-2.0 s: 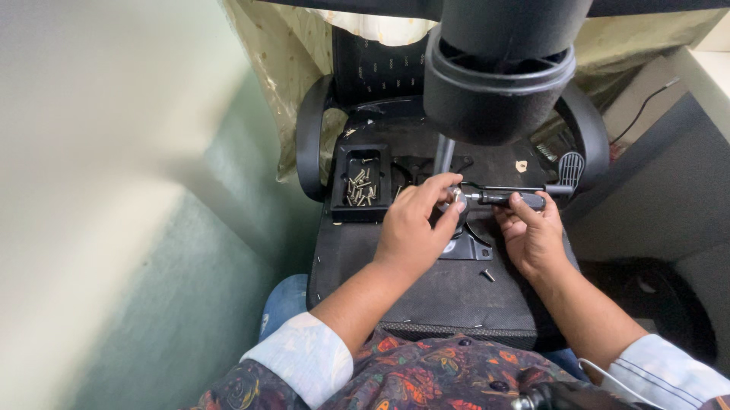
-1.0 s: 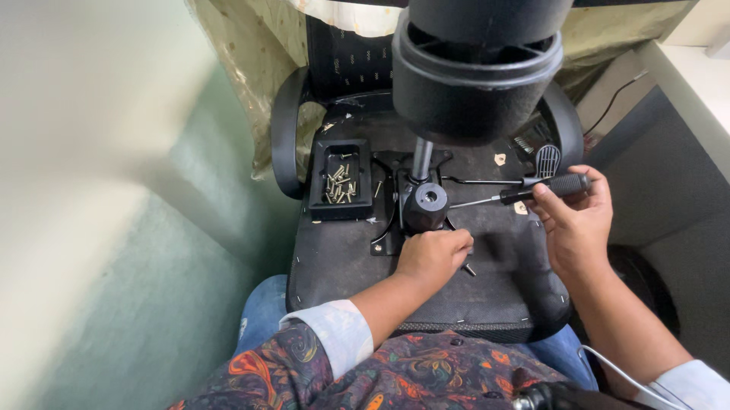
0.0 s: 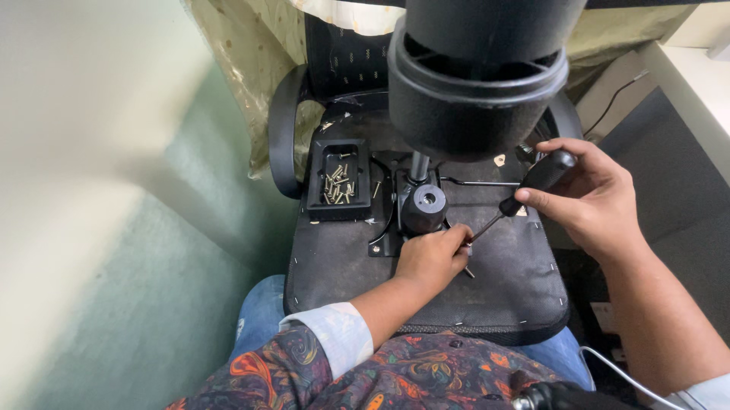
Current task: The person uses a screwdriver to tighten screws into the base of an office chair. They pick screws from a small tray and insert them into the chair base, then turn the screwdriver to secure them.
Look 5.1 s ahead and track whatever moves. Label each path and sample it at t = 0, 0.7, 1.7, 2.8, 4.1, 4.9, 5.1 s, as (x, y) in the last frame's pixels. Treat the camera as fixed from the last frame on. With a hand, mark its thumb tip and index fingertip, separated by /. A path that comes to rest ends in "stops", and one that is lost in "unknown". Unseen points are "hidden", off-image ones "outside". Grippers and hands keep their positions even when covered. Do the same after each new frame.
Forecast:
black-handled screwdriver: (517, 200) (501, 197) (502, 201) (499, 206) (512, 208) (506, 208) (503, 207)
left hand: (468, 249)/(466, 239) (468, 251)/(464, 235) (474, 259)/(467, 237) (471, 258)/(447, 206) (464, 254)/(462, 250) (448, 272)/(458, 260) (448, 274)/(460, 259)
right hand: (524, 194)/(538, 149) (522, 171)/(526, 147) (529, 174)/(525, 145) (515, 185)/(522, 153) (519, 178)/(556, 158) (523, 178)/(540, 168) (521, 178)/(536, 162)

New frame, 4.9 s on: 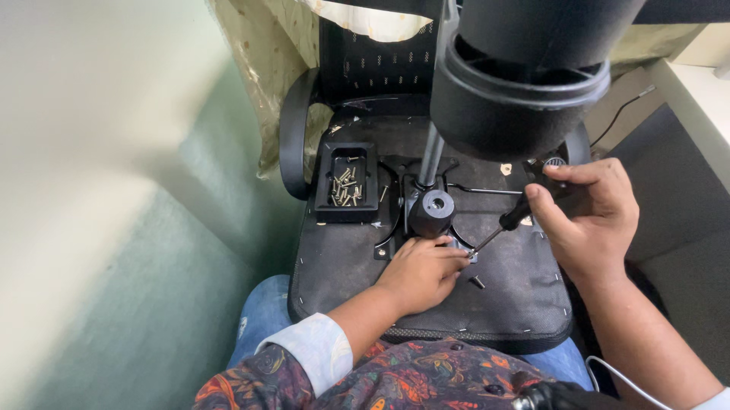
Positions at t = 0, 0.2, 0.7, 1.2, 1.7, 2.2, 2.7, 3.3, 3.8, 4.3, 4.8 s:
right hand: (534, 186)/(551, 177) (532, 186)/(548, 171) (535, 176)/(543, 155) (534, 175)/(552, 156) (528, 178)/(543, 157) (526, 178)/(543, 155) (527, 182)/(543, 160) (540, 185)/(545, 165) (539, 190)/(542, 165) (546, 189)/(545, 166) (552, 186)/(548, 169)

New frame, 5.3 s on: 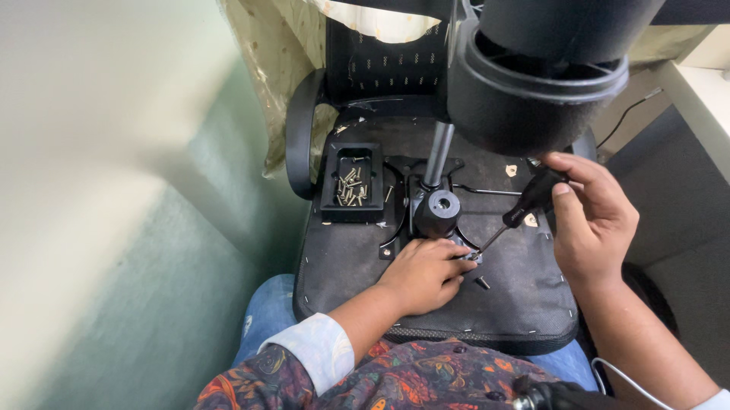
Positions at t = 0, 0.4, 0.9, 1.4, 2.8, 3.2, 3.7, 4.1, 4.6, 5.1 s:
right hand: (558, 188)/(556, 166) (555, 188)/(553, 168) (555, 191)/(555, 167) (560, 190)/(554, 166) (555, 191)/(553, 173) (533, 186)/(549, 168) (547, 190)/(555, 171) (532, 190)/(553, 171) (544, 187)/(551, 171) (551, 190)/(550, 167)

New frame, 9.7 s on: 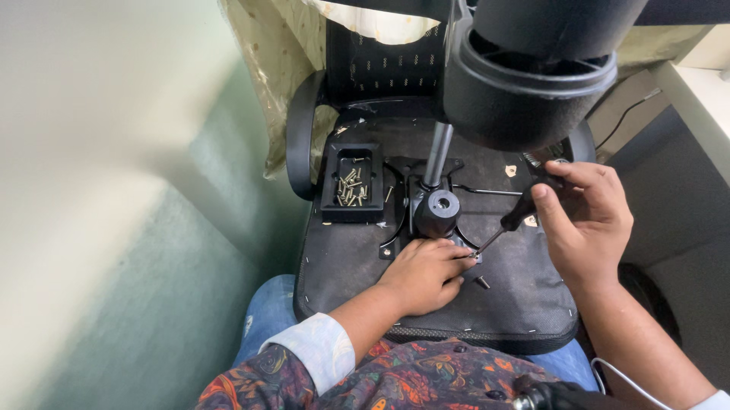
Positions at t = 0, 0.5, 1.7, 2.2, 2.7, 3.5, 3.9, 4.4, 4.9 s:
right hand: (537, 184)/(549, 165) (536, 186)/(549, 166) (553, 197)/(552, 174) (546, 194)/(549, 173) (546, 192)/(549, 170) (541, 189)/(549, 174) (533, 192)/(551, 178) stops

